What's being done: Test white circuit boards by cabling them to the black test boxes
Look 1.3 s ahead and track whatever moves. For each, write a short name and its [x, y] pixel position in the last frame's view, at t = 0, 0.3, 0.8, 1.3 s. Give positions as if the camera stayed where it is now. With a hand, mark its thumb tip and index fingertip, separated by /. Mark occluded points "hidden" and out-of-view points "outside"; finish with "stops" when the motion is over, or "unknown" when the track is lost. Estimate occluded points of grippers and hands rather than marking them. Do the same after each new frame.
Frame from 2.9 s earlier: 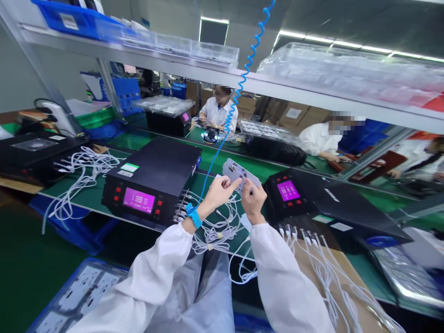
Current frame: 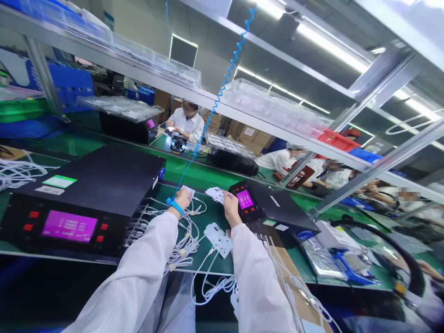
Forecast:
white circuit board: [216, 194] [223, 184] [216, 190] [220, 197]
white circuit board: [187, 192] [199, 185] [207, 195] [212, 197]
left hand: [200, 181]/[197, 182] [198, 183]/[199, 189] [208, 186]/[201, 198] [214, 197]/[202, 204]
right hand: [223, 191]/[222, 192] [225, 181]/[223, 181] [215, 191]/[210, 187] [220, 196]/[214, 201]

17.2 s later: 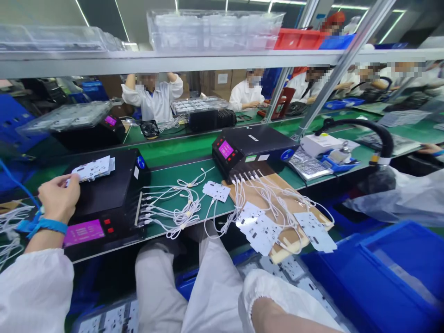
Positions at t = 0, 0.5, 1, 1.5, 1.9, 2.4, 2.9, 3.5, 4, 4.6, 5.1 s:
white circuit board: [216, 191] [216, 191] [214, 189] [211, 185] [210, 181] [197, 166] [210, 170] [246, 184] [253, 192] [252, 186] [249, 188]
white circuit board: [250, 219] [250, 219] [250, 219] [250, 219] [250, 219] [250, 219] [250, 219] [256, 209] [256, 200] hidden hidden
white test cable: [215, 222] [215, 222] [215, 222] [215, 222] [212, 215] [209, 192] [211, 216] hidden hidden hidden hidden

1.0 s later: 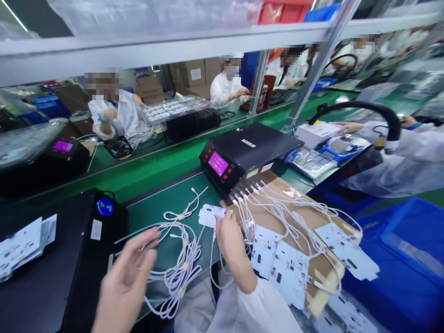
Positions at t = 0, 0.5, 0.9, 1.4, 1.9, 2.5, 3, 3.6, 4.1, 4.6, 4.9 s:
white circuit board: [211, 216] [207, 213] [206, 214] [184, 196] [203, 204] [251, 208] [263, 218] [261, 211] [256, 214] [250, 213] [245, 218]
white circuit board: [265, 248] [265, 248] [265, 248] [265, 248] [265, 248] [272, 241] [270, 229] hidden hidden hidden hidden
white test cable: [216, 268] [216, 268] [217, 270] [207, 232] [217, 273] hidden hidden hidden hidden hidden hidden
left hand: [162, 248]/[164, 232] [210, 229]/[198, 217] [212, 215]/[207, 208] [176, 200]/[175, 196] [202, 213]/[204, 205] [255, 216]/[257, 209] [269, 224]/[267, 211] [265, 216]/[264, 205] [259, 217]/[255, 207] [252, 220]/[245, 207] [247, 225]/[239, 212]
right hand: [218, 215]/[223, 217] [219, 207]/[218, 211] [222, 213]/[221, 221] [214, 226]/[211, 232] [231, 228]/[232, 227] [276, 225]/[277, 233] [273, 214]/[276, 223] [274, 235]/[279, 235] [275, 234]/[270, 233] [276, 240]/[268, 227] [271, 232]/[278, 228]

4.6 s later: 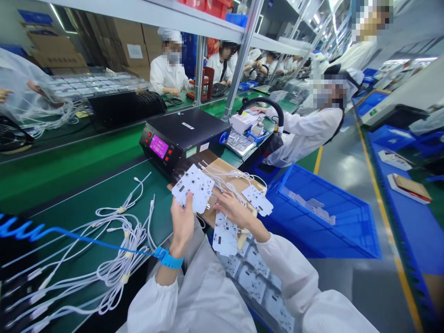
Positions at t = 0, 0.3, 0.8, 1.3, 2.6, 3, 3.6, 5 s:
white circuit board: [193, 188] [189, 193] [201, 200] [210, 206] [200, 208] [186, 206] [218, 194] [215, 197]
white circuit board: [225, 234] [225, 234] [228, 234] [223, 219] [221, 211] [211, 204] hidden hidden
white circuit board: [257, 200] [257, 200] [257, 200] [257, 200] [257, 200] [257, 200] [253, 196] [227, 199]
left hand: [191, 191]/[187, 183] [186, 196]/[182, 188] [201, 199]/[198, 194] [211, 208]/[208, 202] [207, 209]/[196, 202] [193, 207]/[179, 199] [220, 194]/[214, 189] [220, 198]/[208, 191]
right hand: [214, 205]/[209, 197] [212, 201]/[217, 196] [223, 218]/[219, 215] [224, 204]/[221, 194] [229, 223]/[224, 219] [228, 228]/[222, 217] [254, 199]/[251, 200] [237, 208]/[238, 210]

